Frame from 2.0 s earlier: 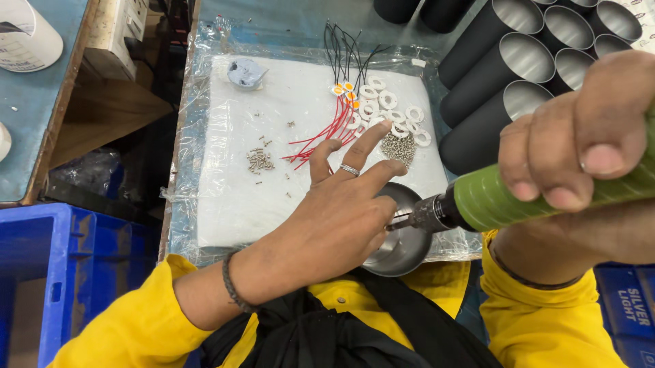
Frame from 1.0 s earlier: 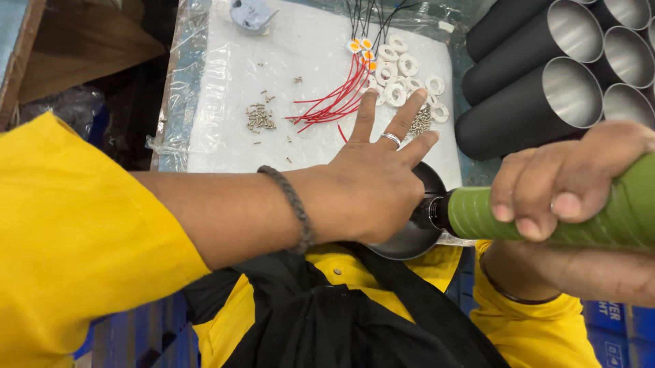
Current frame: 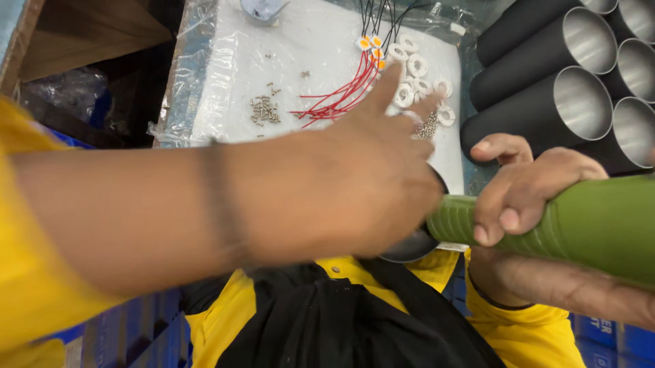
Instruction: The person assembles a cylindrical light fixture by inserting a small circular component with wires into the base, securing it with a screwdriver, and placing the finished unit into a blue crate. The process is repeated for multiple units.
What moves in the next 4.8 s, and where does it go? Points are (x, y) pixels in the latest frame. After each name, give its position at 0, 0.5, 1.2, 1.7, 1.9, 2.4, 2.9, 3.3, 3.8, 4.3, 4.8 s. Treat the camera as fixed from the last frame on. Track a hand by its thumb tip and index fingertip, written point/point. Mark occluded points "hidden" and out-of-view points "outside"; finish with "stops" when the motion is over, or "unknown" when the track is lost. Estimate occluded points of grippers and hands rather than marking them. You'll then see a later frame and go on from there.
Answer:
green electric screwdriver: (542, 223) (543, 223) (547, 228) (536, 221) (538, 220) (539, 228) (545, 202) (599, 89) (534, 55) (607, 188) (574, 172)
black cylindrical light housing: (406, 215) (397, 209) stops
small silver screw: (291, 154) (291, 154) (291, 154) (291, 154) (291, 154) (291, 154) (291, 154) (291, 154) (323, 165) (359, 177) (401, 192)
left hand: (387, 236)/(404, 212) (319, 292)/(331, 219) (322, 285)/(329, 208) (324, 284)/(335, 210) (325, 284)/(334, 211) (327, 283)/(336, 214) (323, 279)/(330, 211) (277, 70)/(271, 59) (295, 158)/(291, 159) (401, 217)/(389, 205) (398, 208)/(384, 199)
right hand: outside/(532, 220) outside/(560, 213) (627, 218)/(520, 219) (652, 262)/(525, 227) outside/(531, 212) outside/(497, 230) outside/(568, 180) (627, 26)/(546, 19) (548, 13)/(518, 17) outside/(646, 187) outside

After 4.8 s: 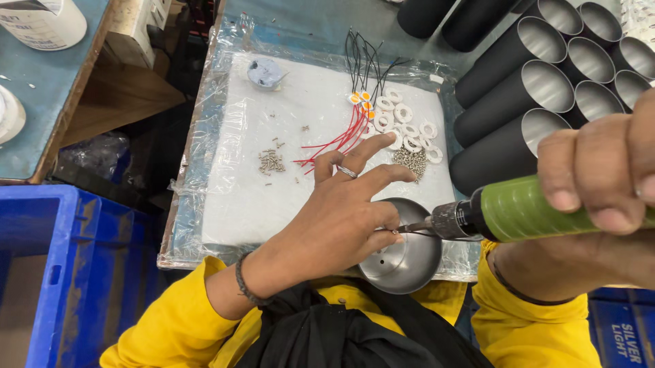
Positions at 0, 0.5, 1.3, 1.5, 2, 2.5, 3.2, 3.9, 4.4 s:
green electric screwdriver: (542, 206) (537, 206) (522, 210) (520, 202) (510, 203) (498, 204) (514, 254) (500, 280) (510, 281)
left hand: (395, 246)/(381, 239) (393, 240)/(386, 232) (365, 236)/(376, 221) (370, 236)/(384, 212) (374, 299)/(412, 180) (378, 286)/(403, 181) (377, 297)/(404, 193) stops
right hand: outside/(651, 203) (654, 208)/(635, 198) outside/(523, 185) (654, 266)/(497, 186) outside/(472, 193) (613, 258)/(472, 204) (642, 301)/(558, 267) (535, 317)/(551, 306) (629, 362)/(542, 295)

